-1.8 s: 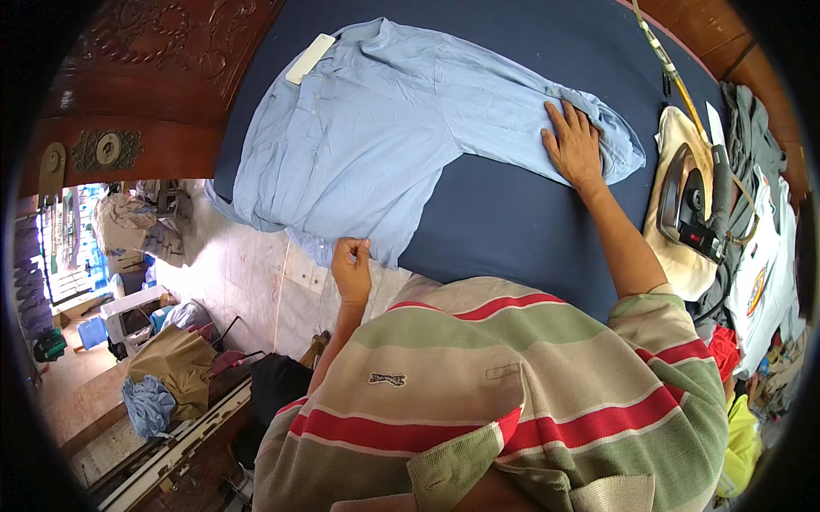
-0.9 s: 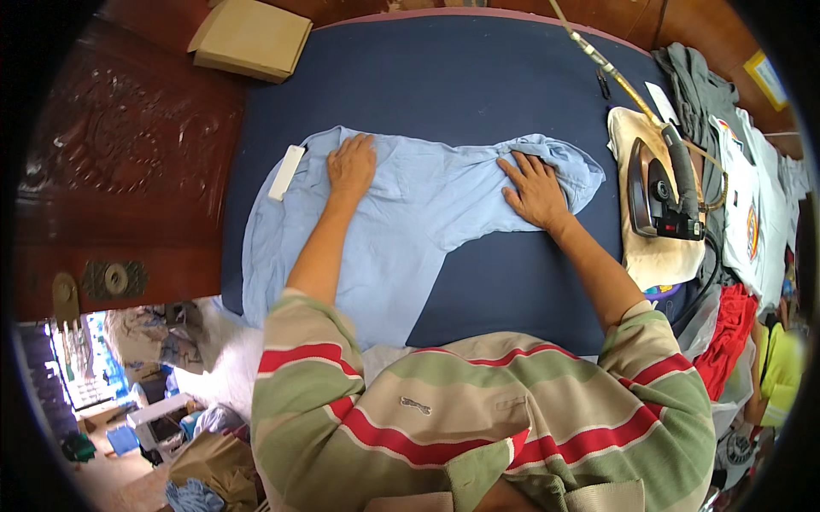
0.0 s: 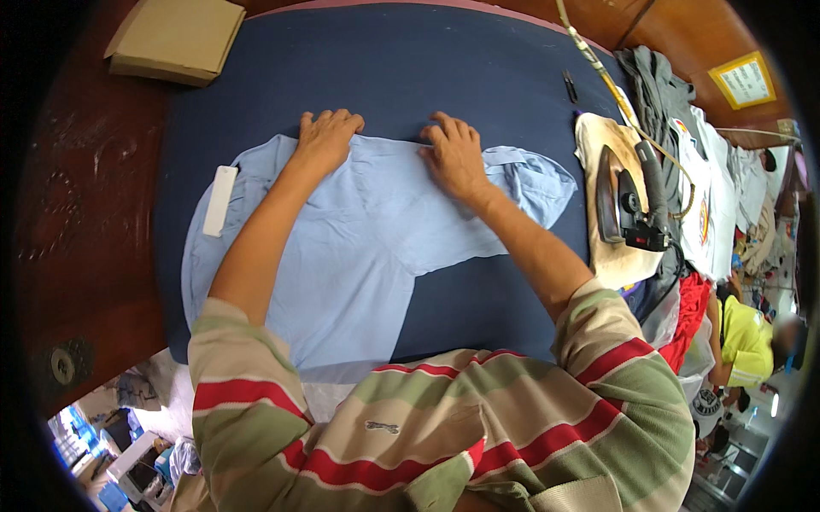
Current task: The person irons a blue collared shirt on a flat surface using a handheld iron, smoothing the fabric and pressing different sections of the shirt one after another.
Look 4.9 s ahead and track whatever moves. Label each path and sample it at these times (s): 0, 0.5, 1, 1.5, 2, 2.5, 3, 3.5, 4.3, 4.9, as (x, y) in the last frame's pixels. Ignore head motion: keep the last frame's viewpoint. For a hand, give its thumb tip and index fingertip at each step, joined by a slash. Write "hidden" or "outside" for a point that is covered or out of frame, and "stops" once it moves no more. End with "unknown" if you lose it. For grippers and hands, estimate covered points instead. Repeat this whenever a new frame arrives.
light blue collared shirt: (348, 237) (337, 233) (344, 227) (355, 227) (354, 229) (367, 223) (356, 226) (331, 225) (335, 245) (335, 245)
left hand: (349, 138)/(351, 130) (398, 170)/(394, 148) (432, 168)/(433, 140) (455, 250)/(459, 233) (466, 239)/(458, 230) (500, 190)/(497, 166) (500, 247)/(501, 232) (403, 170)/(408, 143) (542, 273)/(532, 255) (556, 325)/(545, 322)
right hand: (424, 151)/(426, 139) (499, 231)/(498, 206) (520, 259)/(523, 250) (521, 228)/(523, 218) (525, 235)/(527, 225) (527, 242)/(530, 238) (492, 186)/(487, 184) (477, 206)/(482, 174) (529, 235)/(540, 170) (621, 178)/(649, 153)

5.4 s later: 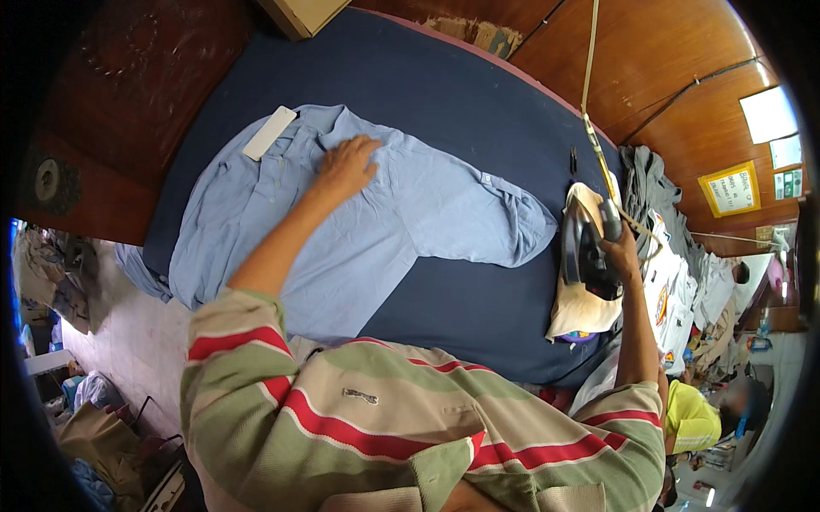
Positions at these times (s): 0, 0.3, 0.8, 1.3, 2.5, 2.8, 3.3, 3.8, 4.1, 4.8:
steam iron with grey handle: (593, 250) (503, 230) (433, 179) (427, 179) (476, 208) (424, 197) (430, 215) (425, 208) (433, 178) (506, 232)
left hand: (375, 165)/(376, 143) (381, 144)/(384, 120) (378, 140)/(372, 132) (375, 138)/(369, 133) (395, 134)/(395, 130) (390, 132)/(391, 127) (392, 134)/(393, 129) (393, 132)/(396, 123) (379, 148)/(379, 128) (415, 250)/(423, 232)
right hand: (604, 238)/(613, 219) (498, 208)/(510, 176) (413, 139)/(434, 142) (409, 129)/(432, 134) (469, 161)/(484, 158) (409, 155)/(428, 148) (416, 185)/(432, 176) (414, 172)/(432, 168) (426, 140)/(443, 134) (507, 207)/(516, 190)

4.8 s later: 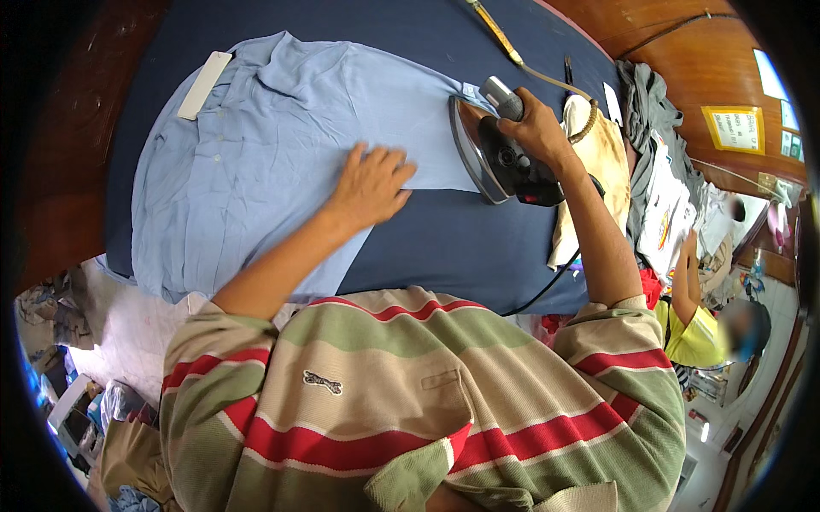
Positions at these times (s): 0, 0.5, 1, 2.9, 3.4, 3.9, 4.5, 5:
light blue collared shirt: (292, 164) (292, 164) (292, 164) hidden (118, 80) (185, 84) (287, 69) (272, 117)
steam iron with grey handle: (502, 151) (484, 135) (473, 128) (609, 194) stops
left hand: (395, 179)/(402, 158) (395, 160)/(400, 144) (370, 80)/(378, 52) unknown
right hand: (501, 122)/(509, 102) (476, 94)/(488, 78) (456, 88)/(471, 71) (586, 119)/(602, 77) (196, 389)/(148, 258) outside (562, 156)/(560, 143) (472, 192)/(470, 176)

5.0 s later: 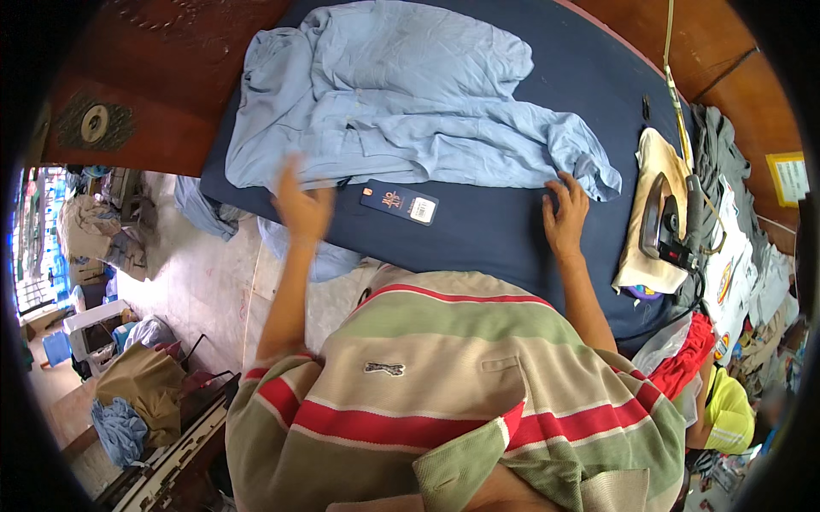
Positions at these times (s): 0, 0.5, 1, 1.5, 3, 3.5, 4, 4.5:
light blue collared shirt: (384, 102) (403, 108) (408, 100) (421, 128) (419, 128) (417, 128) (412, 130) (403, 125)
left hand: (322, 185)/(305, 161) (381, 245)/(368, 223) (389, 136)/(385, 127) (398, 177)/(389, 150) (541, 229)/(549, 209) (544, 205)/(551, 198) (537, 230)/(543, 212) (512, 119)/(524, 111)
right hand: (551, 200)/(551, 184) (596, 180)/(607, 164) (604, 152)/(609, 160) (618, 212)/(624, 206) (575, 166)/(578, 164) (566, 231)/(570, 227) (565, 236)/(563, 227) (564, 151)/(565, 142)

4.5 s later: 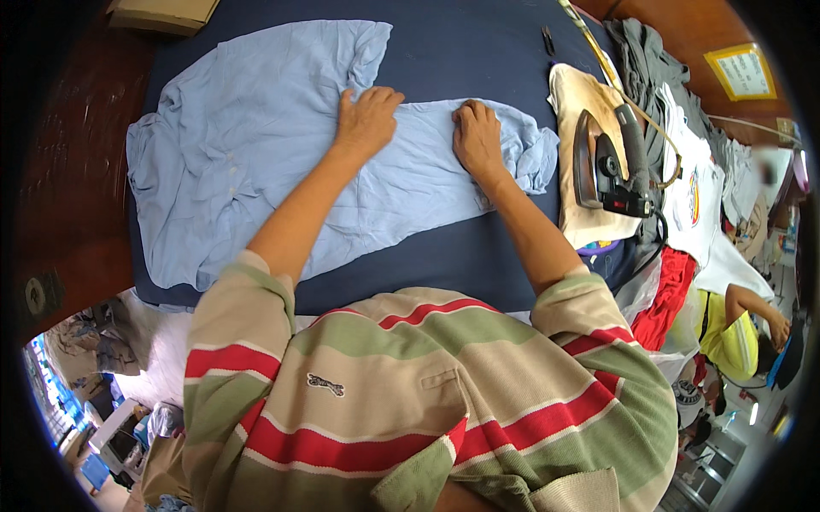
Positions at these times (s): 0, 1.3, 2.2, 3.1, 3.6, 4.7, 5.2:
steam iron with grey handle: (611, 164) (599, 162) (440, 179) (412, 157) (433, 125) (450, 163) (438, 191)
left hand: (393, 114)/(404, 99) (420, 249)/(423, 212) (392, 103)/(393, 87) (381, 100)/(379, 88) (383, 99)/(379, 83) (331, 192)/(310, 180) (325, 189)/(306, 177)
right hand: (465, 125)/(463, 115) (584, 123)/(604, 102) (437, 138)/(463, 121) (422, 108)/(446, 109) (438, 68)/(461, 72) (431, 146)/(446, 118) (422, 189)/(421, 154)

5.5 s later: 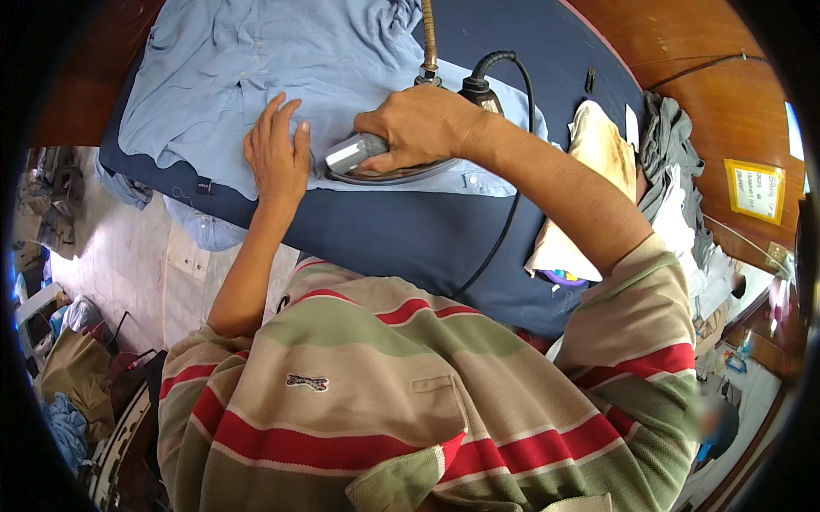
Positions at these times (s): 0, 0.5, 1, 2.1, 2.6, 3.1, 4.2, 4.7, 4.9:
light blue collared shirt: (314, 79) (314, 79) (314, 79) (304, 79) (319, 94) (304, 74) (287, 6) outside (333, 69)
steam iron with grey handle: (404, 151) (448, 157) (472, 131) (585, 126) (608, 190) (612, 200) stops
left hand: (311, 128)/(301, 105) (314, 150)/(306, 121) (439, 213)/(450, 191) (461, 194)/(457, 186) (305, 199)/(316, 204) (263, 171)/(295, 154) unknown
right hand: (371, 170)/(379, 132) (442, 183)/(446, 151) (466, 102)/(488, 92) (602, 97)/(617, 86) (618, 146)/(639, 134) (485, 150)/(496, 157) unknown

